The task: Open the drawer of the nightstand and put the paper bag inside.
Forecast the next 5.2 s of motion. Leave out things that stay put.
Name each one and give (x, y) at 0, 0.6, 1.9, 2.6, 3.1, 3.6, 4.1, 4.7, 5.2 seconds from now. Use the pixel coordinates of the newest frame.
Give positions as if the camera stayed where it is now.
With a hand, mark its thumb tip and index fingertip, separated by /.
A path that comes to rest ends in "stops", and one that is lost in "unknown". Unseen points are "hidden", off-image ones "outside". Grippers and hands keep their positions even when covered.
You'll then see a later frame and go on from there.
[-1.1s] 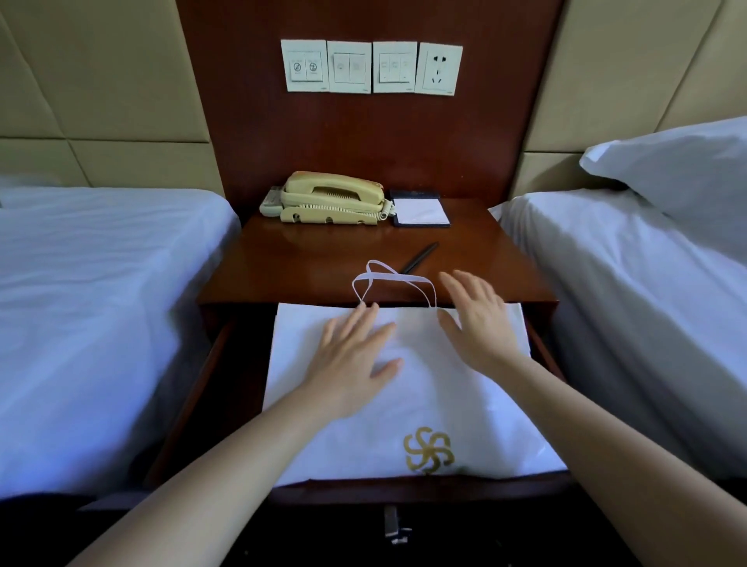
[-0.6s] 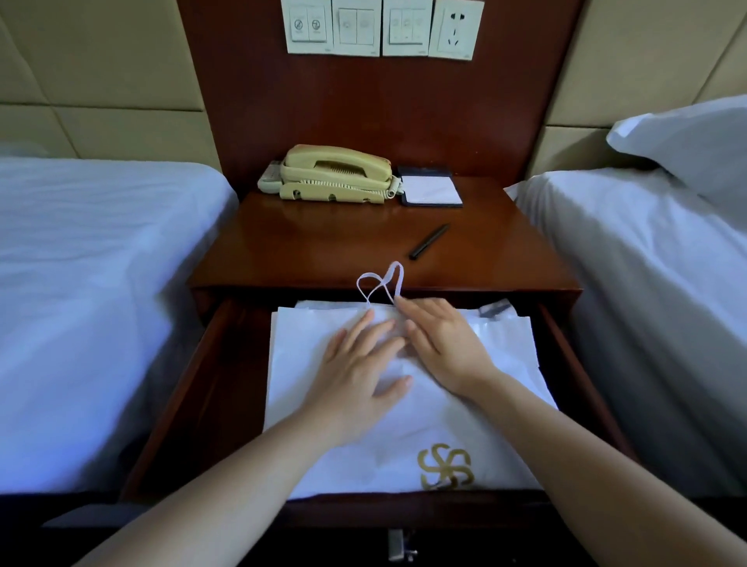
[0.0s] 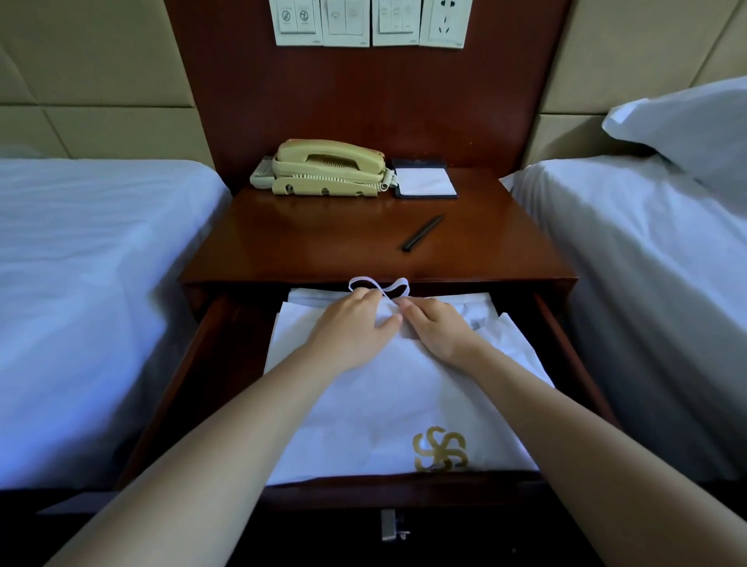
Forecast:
white paper bag with gold logo: (403, 386) (390, 365) (389, 337) (387, 350) (389, 342) (392, 338) (392, 312) (392, 312) hidden
dark wooden nightstand drawer: (385, 491) (385, 491) (385, 491) (385, 491) (385, 491) (379, 468) (383, 399) (380, 332) (381, 301)
left hand: (394, 313)/(377, 301) (363, 294)/(347, 296) (378, 382)/(367, 303) (364, 351)/(352, 296) (375, 313)/(341, 286) (383, 469)/(378, 376) (377, 394)/(350, 351) (379, 333)/(352, 296) (375, 302)/(348, 265)
right hand: (404, 300)/(401, 322) (414, 309)/(410, 298) (387, 346)/(405, 294) (401, 357)/(390, 315) (391, 340)/(382, 302) (394, 369)/(390, 324) (393, 395)/(400, 313) (386, 330)/(409, 281) (383, 294)/(414, 258)

